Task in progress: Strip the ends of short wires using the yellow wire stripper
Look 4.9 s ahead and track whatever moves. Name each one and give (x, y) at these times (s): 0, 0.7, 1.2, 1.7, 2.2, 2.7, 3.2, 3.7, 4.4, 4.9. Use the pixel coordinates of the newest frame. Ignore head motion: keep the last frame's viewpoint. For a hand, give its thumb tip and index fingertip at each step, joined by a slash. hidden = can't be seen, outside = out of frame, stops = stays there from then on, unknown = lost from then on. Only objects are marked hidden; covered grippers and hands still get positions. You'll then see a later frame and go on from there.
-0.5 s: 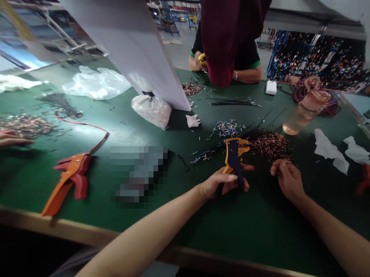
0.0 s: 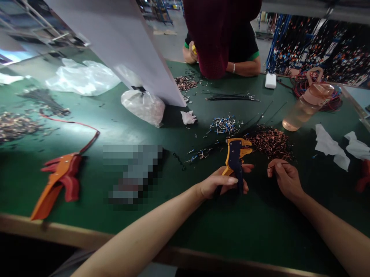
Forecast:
short black wire with blue terminal: (293, 160) (296, 162) (292, 175) (297, 181) (303, 178) (304, 218) (301, 212) (295, 222) (296, 223) (322, 198)
left hand: (235, 182)/(251, 170) (233, 173)/(246, 166) (235, 177)/(248, 169) (237, 181)/(250, 172) (238, 184)/(251, 168) (242, 193)/(248, 187) (242, 189)/(242, 188) (244, 188)/(244, 187) (245, 183)/(241, 183) (238, 193)/(249, 176)
right hand: (274, 162)/(267, 169) (275, 162)/(268, 169) (264, 174)/(259, 172) (262, 176)/(257, 181) (268, 169)/(266, 172) (253, 173)/(247, 176) (253, 176)/(248, 181) (251, 179)/(248, 183) (253, 179)/(249, 184) (269, 166)/(265, 171)

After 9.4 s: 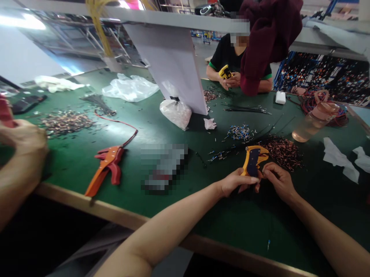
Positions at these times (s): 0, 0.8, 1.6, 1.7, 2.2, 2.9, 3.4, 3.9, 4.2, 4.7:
yellow and navy wire stripper: (253, 162) (237, 151) (242, 153) (242, 154) (244, 154) (253, 162) (251, 163) (247, 157) (239, 153) (246, 159)
short black wire with blue terminal: (271, 205) (271, 190) (299, 176) (300, 176) (306, 181) (298, 202) (298, 204) (302, 193) (286, 182) (283, 199)
left hand: (258, 181)/(260, 179) (246, 162)/(250, 159) (250, 167)/(256, 161) (251, 167)/(256, 161) (254, 172)/(257, 163) (261, 186)/(264, 175) (264, 185)/(260, 179) (257, 177)/(259, 169) (253, 172)/(256, 160) (251, 179)/(264, 167)
right hand: (266, 167)/(267, 175) (258, 178)/(255, 169) (276, 162)/(272, 165) (276, 162)/(272, 165) (279, 163)/(277, 168) (272, 172)/(273, 178) (271, 172)/(273, 180) (273, 169)/(273, 176) (257, 182)/(257, 186) (254, 200)/(254, 204)

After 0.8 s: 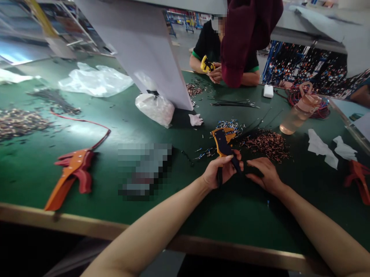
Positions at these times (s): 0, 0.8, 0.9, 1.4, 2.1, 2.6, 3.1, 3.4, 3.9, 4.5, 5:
yellow and navy wire stripper: (224, 146) (230, 149) (230, 149) (232, 150) (241, 157) (239, 158) (234, 152) (227, 148) (233, 154) (244, 146) (236, 144)
short black wire with blue terminal: (260, 183) (286, 167) (287, 167) (292, 172) (285, 192) (284, 194) (288, 183) (274, 174) (271, 191) (271, 183) (258, 187)
left hand: (233, 158)/(239, 154) (239, 162)/(244, 155) (239, 162)/(244, 156) (242, 167)/(245, 157) (249, 181)/(253, 169) (253, 179)/(249, 173) (246, 172)/(248, 164) (241, 167)/(244, 155) (239, 175)/(252, 161) (241, 170)/(252, 159) unknown
right hand: (247, 172)/(245, 164) (265, 155)/(261, 158) (264, 156)/(261, 158) (267, 156)/(265, 161) (260, 165)/(260, 171) (259, 166)/(261, 173) (261, 162)/(261, 169) (246, 177)/(246, 180) (243, 194)/(243, 198) (242, 187)/(241, 189) (235, 197)/(235, 194)

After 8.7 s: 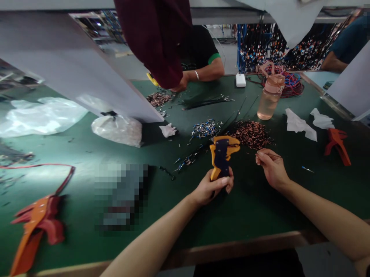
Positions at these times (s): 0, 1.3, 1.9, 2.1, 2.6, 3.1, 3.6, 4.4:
yellow and navy wire stripper: (221, 157) (234, 164) (234, 165) (229, 162) (226, 157) (216, 152) (213, 150) (221, 153)
short black wire with blue terminal: (283, 159) (241, 205) (246, 202) (245, 198) (251, 185) (246, 192) (270, 161) (272, 165)
left hand: (229, 180)/(230, 176) (232, 206)/(241, 190) (233, 200)/(240, 184) (231, 190)/(237, 181) (232, 183)/(238, 175) (223, 176)/(230, 164) (222, 172)/(229, 158) (225, 180)/(236, 162)
right hand: (256, 153)/(257, 157) (245, 167)/(250, 169) (244, 169)/(250, 170) (245, 167)/(248, 170) (262, 145)/(261, 145) (239, 180)/(234, 176) (251, 162)/(245, 165) (246, 166)/(246, 166)

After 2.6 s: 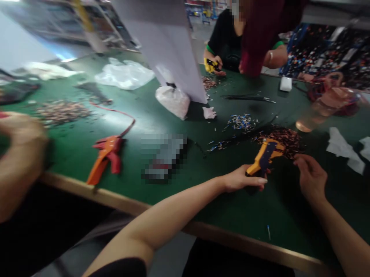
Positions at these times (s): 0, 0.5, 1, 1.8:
yellow and navy wire stripper: (265, 157) (258, 148) (255, 145) (261, 151)
short black wire with blue terminal: (275, 192) (272, 198) (310, 177) (310, 183)
left hand: (270, 184)/(269, 177) (261, 173)/(266, 165) (260, 170)/(266, 159) (263, 178)/(271, 164)
right hand: (300, 158)/(297, 157) (267, 183)/(264, 177) (288, 171)/(278, 171) (279, 172)/(277, 172)

